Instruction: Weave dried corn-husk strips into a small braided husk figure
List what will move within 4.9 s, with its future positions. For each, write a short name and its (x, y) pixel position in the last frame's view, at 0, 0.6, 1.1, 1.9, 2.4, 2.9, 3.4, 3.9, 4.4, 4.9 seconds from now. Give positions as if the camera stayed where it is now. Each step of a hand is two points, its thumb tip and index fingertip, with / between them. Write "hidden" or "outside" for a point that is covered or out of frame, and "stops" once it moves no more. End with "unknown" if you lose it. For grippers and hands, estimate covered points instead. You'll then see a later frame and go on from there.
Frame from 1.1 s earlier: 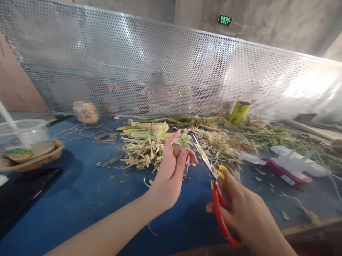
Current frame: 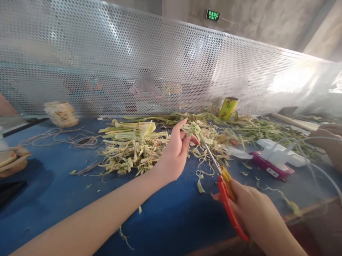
red and yellow scissors: (223, 180) (228, 181) (231, 180) (230, 175) (219, 202) (207, 161) (204, 164) stops
small braided husk figure: (193, 131) (200, 135) (201, 134) (189, 132) (149, 140) hidden hidden hidden hidden hidden
long pale corn husk: (142, 128) (142, 128) (142, 128) (142, 128) (142, 128) (142, 128) (142, 128) (139, 129) (136, 107) (111, 162)
left hand: (189, 138)/(189, 121) (198, 141)/(197, 125) (200, 140)/(200, 126) (188, 138)/(186, 126) (151, 145)/(152, 135) (123, 173)/(138, 156) (99, 160)/(110, 143) (108, 170)/(117, 148) (98, 163)/(100, 140) (89, 155)/(95, 136)
right hand: (217, 191)/(228, 200) (222, 196)/(231, 199) (222, 193)/(233, 203) (220, 181)/(235, 193) (217, 209)/(233, 222) (203, 155)/(211, 160) (191, 148)/(200, 145) (140, 125)/(143, 123) (143, 104)/(139, 99) (109, 147)/(107, 120)

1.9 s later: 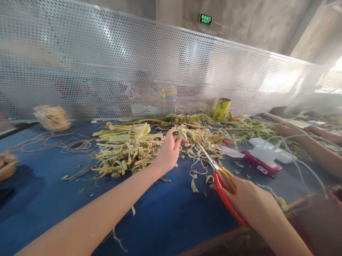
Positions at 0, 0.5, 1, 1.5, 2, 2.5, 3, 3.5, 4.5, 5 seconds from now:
red and yellow scissors: (220, 174) (210, 200) (199, 162) (196, 164) stops
small braided husk figure: (182, 134) (142, 143) hidden hidden hidden hidden hidden hidden hidden hidden
long pale corn husk: (137, 130) (137, 130) (137, 130) (137, 130) (134, 132) (131, 110) (106, 165) (115, 186) (128, 178) (126, 179)
left hand: (181, 139)/(180, 128) (144, 148)/(146, 138) (117, 177)/(132, 159) (91, 165)/(103, 147) (100, 174)/(110, 152) (90, 168)/(91, 145) (79, 159)/(87, 141) (94, 171)/(88, 140) (107, 206)/(106, 146) (108, 206)/(111, 152)
right hand: (212, 180)/(227, 191) (210, 208)/(225, 219) (196, 155)/(205, 160) (185, 149)/(194, 146) (134, 128)/(138, 126) (136, 107)/(133, 102) (100, 151)/(98, 124) (100, 165)/(110, 169) (129, 136)/(140, 143) (121, 136)/(131, 139)

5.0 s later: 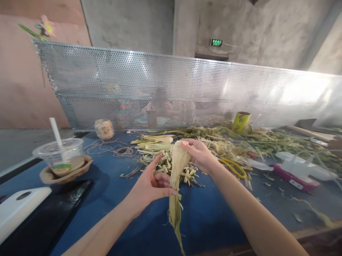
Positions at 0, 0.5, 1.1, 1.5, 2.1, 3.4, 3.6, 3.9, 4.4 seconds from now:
long pale corn husk: (176, 176) (171, 180) (170, 177) (168, 178) (173, 191) (152, 167) (154, 174) (159, 189) (165, 197)
left hand: (176, 190)/(161, 155) (168, 169)/(156, 151) (164, 166)/(151, 149) (162, 165)/(151, 150) (162, 163)/(150, 147) (135, 148)/(127, 139) (142, 151)/(133, 140) (155, 162)/(147, 144) (157, 171)/(154, 147)
right hand: (179, 142)/(179, 145) (167, 169)/(168, 165) (170, 165)/(177, 164) (168, 165)/(175, 165) (167, 165)/(177, 170) unknown

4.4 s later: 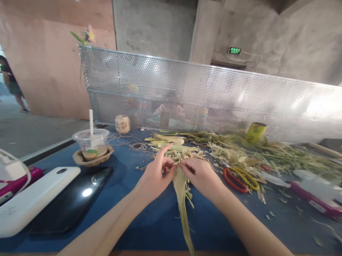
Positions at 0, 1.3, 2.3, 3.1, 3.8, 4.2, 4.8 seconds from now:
long pale corn husk: (181, 191) (188, 196) (185, 194) (187, 191) (190, 188) (191, 188) (194, 186)
left hand: (174, 166)/(172, 145) (179, 170)/(170, 139) (177, 168)/(166, 140) (183, 167)/(159, 141) (184, 172)/(164, 140) (182, 172)/(178, 145) (187, 176)/(174, 142)
right hand: (182, 164)/(185, 174) (184, 166)/(188, 175) (181, 168)/(187, 177) (185, 166)/(190, 175) (187, 161)/(189, 169) (188, 161)/(193, 171) (191, 160)/(193, 168)

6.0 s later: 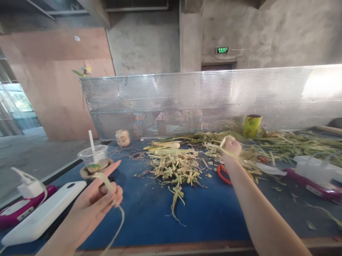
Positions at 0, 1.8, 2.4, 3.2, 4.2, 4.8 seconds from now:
long pale corn husk: (229, 151) (203, 171) (193, 183) (180, 193) (180, 189) (178, 185)
left hand: (118, 182)/(119, 163) (197, 144)/(196, 142) (182, 161)/(178, 140) (171, 174)/(168, 149) (172, 167)/(157, 140) (176, 170)/(158, 146)
right hand: (226, 134)/(225, 143) (189, 144)/(191, 154) (180, 160)/(180, 167) (176, 172)/(184, 178) (172, 164)/(180, 173) (174, 160)/(181, 169)

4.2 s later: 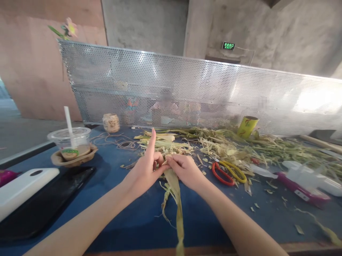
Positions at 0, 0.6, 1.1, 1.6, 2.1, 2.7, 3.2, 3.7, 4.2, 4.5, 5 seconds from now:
long pale corn husk: (174, 188) (173, 183) (172, 182) (169, 172) (173, 168) (171, 157) (183, 142) (181, 145) (214, 131) (205, 135) (197, 130)
flat corn husk strip: hidden hidden hidden hidden hidden hidden (188, 154) (183, 167) outside (158, 135) (165, 144)
left hand: (167, 162)/(153, 128) (171, 166)/(152, 135) (170, 169)/(157, 139) (168, 163)/(148, 134) (169, 166)/(142, 132) (165, 162)/(146, 133) (173, 166)/(151, 139) (165, 163)/(147, 132) (186, 242)/(165, 169) (157, 154)/(149, 147) (188, 166)/(166, 140)
right hand: (167, 159)/(176, 170) (170, 154)/(177, 165) (172, 152)/(178, 166) (167, 158)/(175, 173) (173, 151)/(179, 167) (168, 158)/(175, 173) (175, 150)/(178, 160) (170, 152)/(178, 166) (202, 133)/(204, 145) (189, 141)/(191, 153) (188, 142)/(187, 150)

